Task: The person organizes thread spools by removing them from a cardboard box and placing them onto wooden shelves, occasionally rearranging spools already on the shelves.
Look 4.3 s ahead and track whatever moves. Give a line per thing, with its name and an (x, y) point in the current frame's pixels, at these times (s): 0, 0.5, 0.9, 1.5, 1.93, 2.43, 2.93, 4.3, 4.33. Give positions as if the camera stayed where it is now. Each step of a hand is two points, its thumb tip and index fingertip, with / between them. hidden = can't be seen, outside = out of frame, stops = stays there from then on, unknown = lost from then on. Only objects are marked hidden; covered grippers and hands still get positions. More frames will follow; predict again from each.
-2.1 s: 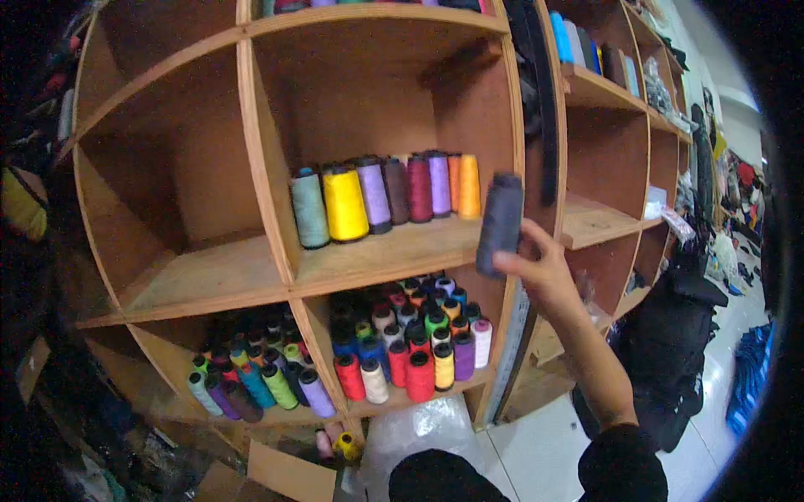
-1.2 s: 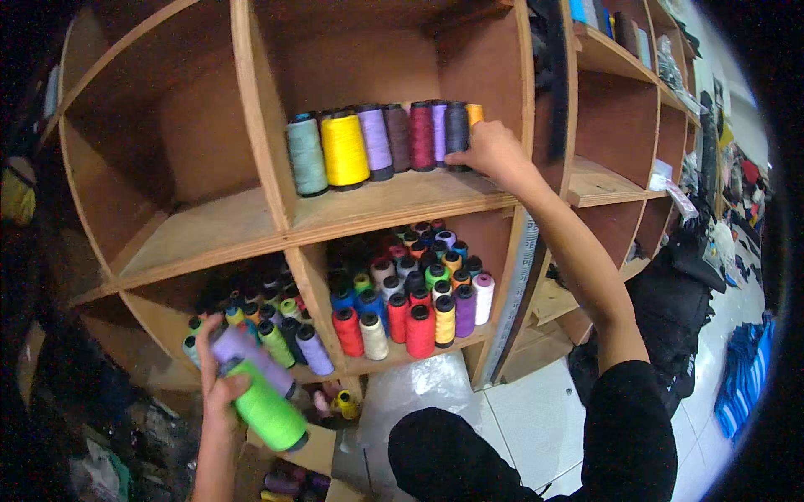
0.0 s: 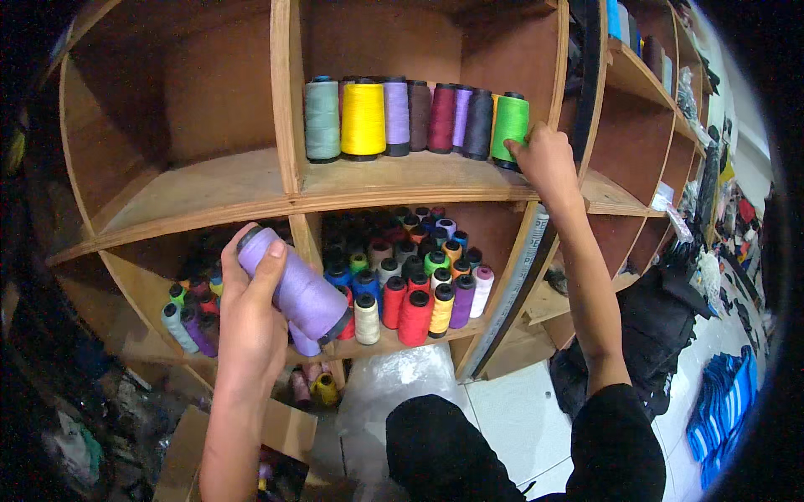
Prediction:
lavender thread spool: (294, 284) (320, 288) (477, 194) (531, 136) (532, 136) (526, 142) stops
left hand: (274, 243)/(261, 227) (317, 256)/(293, 226) (378, 307)/(291, 215) (238, 289)/(174, 228) (240, 291)/(181, 234) (183, 385)/(175, 370) (266, 492)/(263, 467) (269, 478)/(265, 448) (269, 479)/(263, 449)
right hand: (511, 144)/(534, 143) (470, 188)/(482, 170) (469, 240)/(482, 203) (520, 153)/(556, 150) (516, 155)/(553, 152) (498, 224)/(500, 212) (276, 464)/(271, 462) (298, 486)/(293, 482) (297, 488)/(292, 484)

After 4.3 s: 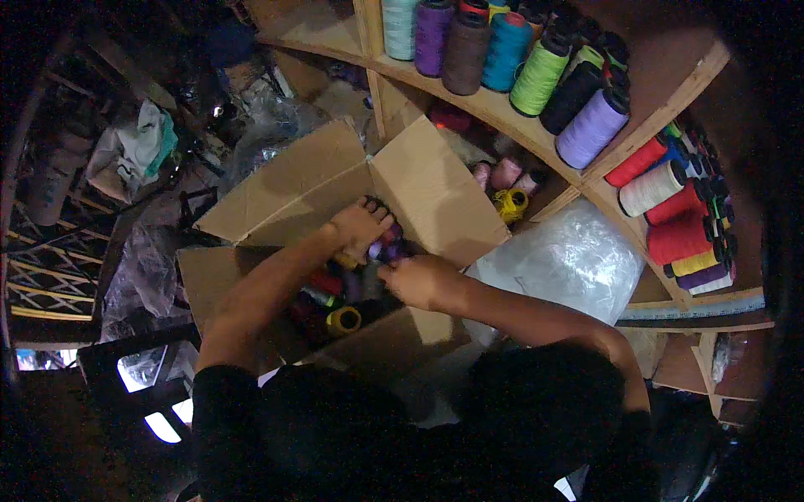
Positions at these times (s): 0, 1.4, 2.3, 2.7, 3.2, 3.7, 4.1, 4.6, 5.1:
lavender thread spool: hidden (470, 193) (515, 151) (501, 58) hidden hidden hidden hidden hidden
maroon thread spool: hidden (427, 163) (450, 119) (399, 42) (469, 89) (486, 172) (472, 169) (491, 159) (691, 114)
red thread spool: (323, 282) (323, 282) (342, 180) (390, 114) (471, 152) (461, 212) (449, 208) (460, 198) (458, 212)
golden yellow thread spool: hidden hidden (333, 123) (351, 33) hidden hidden hidden hidden (479, 146)
left hand: (362, 254)/(383, 220) (320, 272)/(356, 241) (334, 152)/(356, 134) (402, 65)/(409, 50) (452, 74)/(473, 59) (482, 175)/(487, 158) (460, 164)/(468, 151) (485, 158)/(496, 141) (485, 180)/(487, 135)
right hand: (390, 288)/(388, 280) (463, 229)/(437, 179) (503, 204)/(469, 128) (478, 93)/(441, 78) unknown

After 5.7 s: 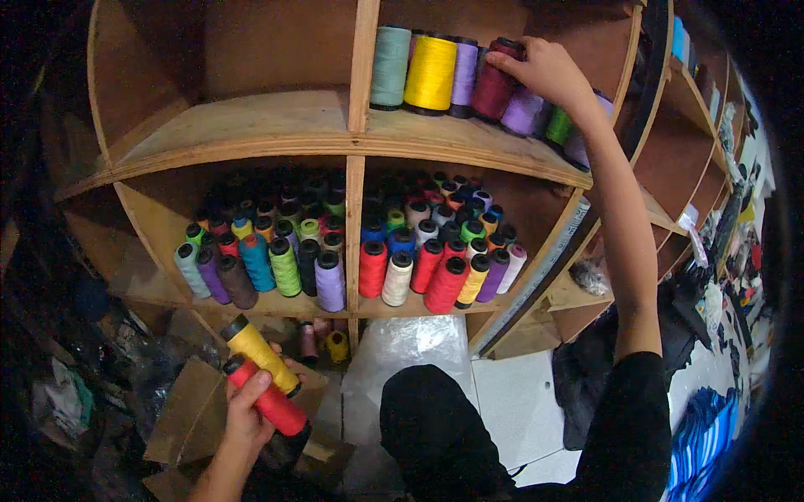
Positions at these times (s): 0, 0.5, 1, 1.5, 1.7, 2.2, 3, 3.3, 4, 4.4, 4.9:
lavender thread spool: (524, 109) (524, 109) (524, 98) (526, 97) (536, 97) stops
red thread spool: (266, 395) (268, 397) (269, 400) (267, 401) (271, 402) (282, 416) (280, 410) (278, 410) (288, 342) (454, 66) (432, 72)
golden yellow thread spool: (261, 356) (263, 357) (264, 358) (262, 360) (268, 360) (282, 366) (415, 72) (393, 72) stops
left hand: (268, 376)/(269, 344) (266, 377)/(265, 344) (267, 377)/(266, 345) (267, 382)/(264, 345) (275, 387)/(272, 347) (291, 416)/(285, 364) (292, 400)/(288, 347) (291, 401)/(284, 347) (326, 316)/(293, 247) (316, 324)/(273, 255) (244, 434)/(245, 407)
right hand: (489, 60)/(518, 54) (485, 64)/(510, 56) (527, 104)/(546, 95) (523, 117)/(542, 105) (529, 110)/(545, 104) (308, 407)/(305, 364) (412, 52)/(442, 41) (391, 97)/(412, 82) (335, 387)/(322, 322) (441, 91)/(467, 88) (430, 90)/(461, 80)

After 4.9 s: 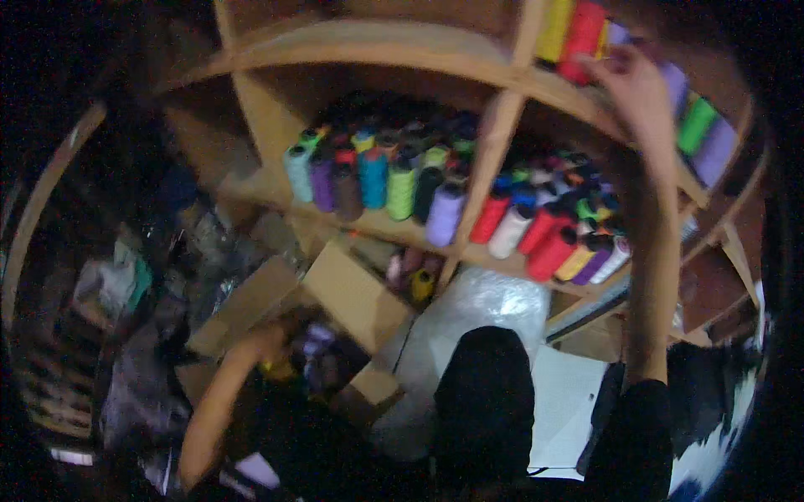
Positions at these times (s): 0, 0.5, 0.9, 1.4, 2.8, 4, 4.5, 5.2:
light gray thread spool: hidden (332, 370) (332, 370) (333, 369) (612, 57) (625, 63) stops
gray spool with green core: hidden hidden hidden (282, 348) (374, 330) (380, 288) (481, 230) (451, 266)
slim yellow thread spool: hidden hidden hidden hidden (390, 327) (405, 282) (589, 150) (684, 120)
left hand: (297, 348)/(307, 321) (310, 396)/(301, 352) (308, 383)/(309, 363) (288, 365)/(271, 334) (396, 351)/(405, 284) (404, 304)/(412, 224) (526, 227)/(497, 133) (484, 256)/(485, 208)
right hand: (581, 57)/(607, 58) (342, 325)/(329, 309) (336, 393)/(324, 387) (325, 391)/(313, 380) (626, 30)/(635, 20) (626, 82)/(641, 67) (630, 201)/(628, 157) (688, 100)/(700, 82)

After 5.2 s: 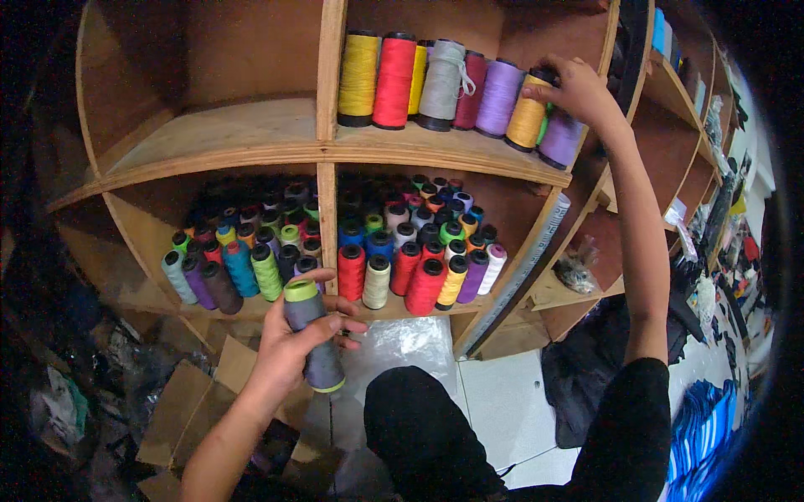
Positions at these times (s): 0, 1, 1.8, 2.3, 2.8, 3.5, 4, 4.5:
gray spool with green core: (314, 336) (517, 87) hidden hidden hidden hidden hidden (517, 102)
large bright yellow thread spool: (277, 486) (277, 486) (277, 486) (277, 486) (275, 486) (272, 486) (223, 404) (412, 218)
maroon thread spool: hidden hidden hidden hidden hidden hidden (225, 422) (285, 311)
left hand: (338, 320)/(332, 274) (365, 330)/(283, 213) (219, 411)/(218, 400) (275, 469)/(268, 457) (289, 483)/(283, 469) (277, 486)/(270, 480) (199, 402)/(207, 394) (268, 304)/(252, 251)
right hand: (529, 89)/(542, 65) (534, 60)/(539, 55) (382, 298)/(360, 268) (281, 443)/(265, 437) (277, 416)/(257, 412) (273, 410)/(255, 407) (249, 419)/(217, 387) (409, 249)/(400, 187)

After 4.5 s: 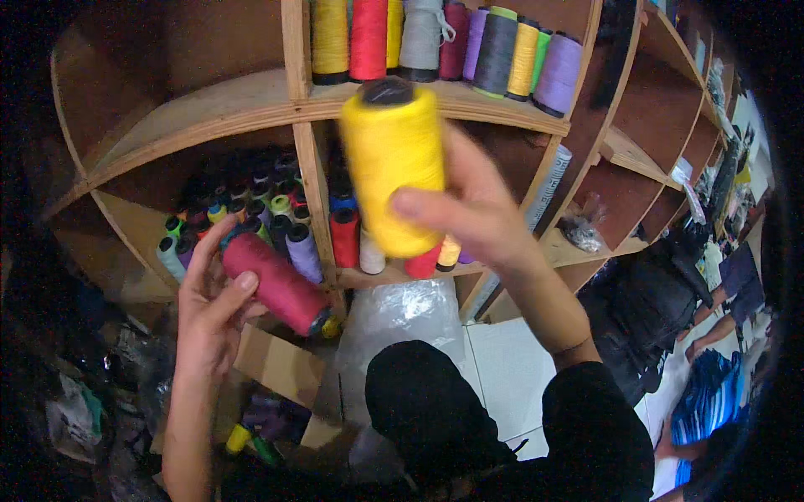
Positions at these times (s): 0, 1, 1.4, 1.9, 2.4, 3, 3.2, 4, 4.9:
large bright yellow thread spool: (396, 168) (472, 45) stops
maroon thread spool: (275, 281) (286, 168) (304, 156) (455, 41) (419, 38) stops
left hand: (254, 274)/(237, 223) (259, 156)/(237, 119) (253, 152)/(257, 135) (305, 154)/(325, 144) (299, 166)/(306, 146) (216, 381)/(216, 373) (251, 435)/(247, 426) (285, 463)/(281, 453) (285, 472)/(281, 462)
right hand: (389, 199)/(381, 137) (468, 80)/(509, 56) (402, 178)/(427, 122) (443, 46)/(466, 52) (418, 76)/(450, 53) (297, 346)/(285, 339) (278, 370)/(268, 366) (276, 433)/(277, 436) (258, 441)/(255, 444)

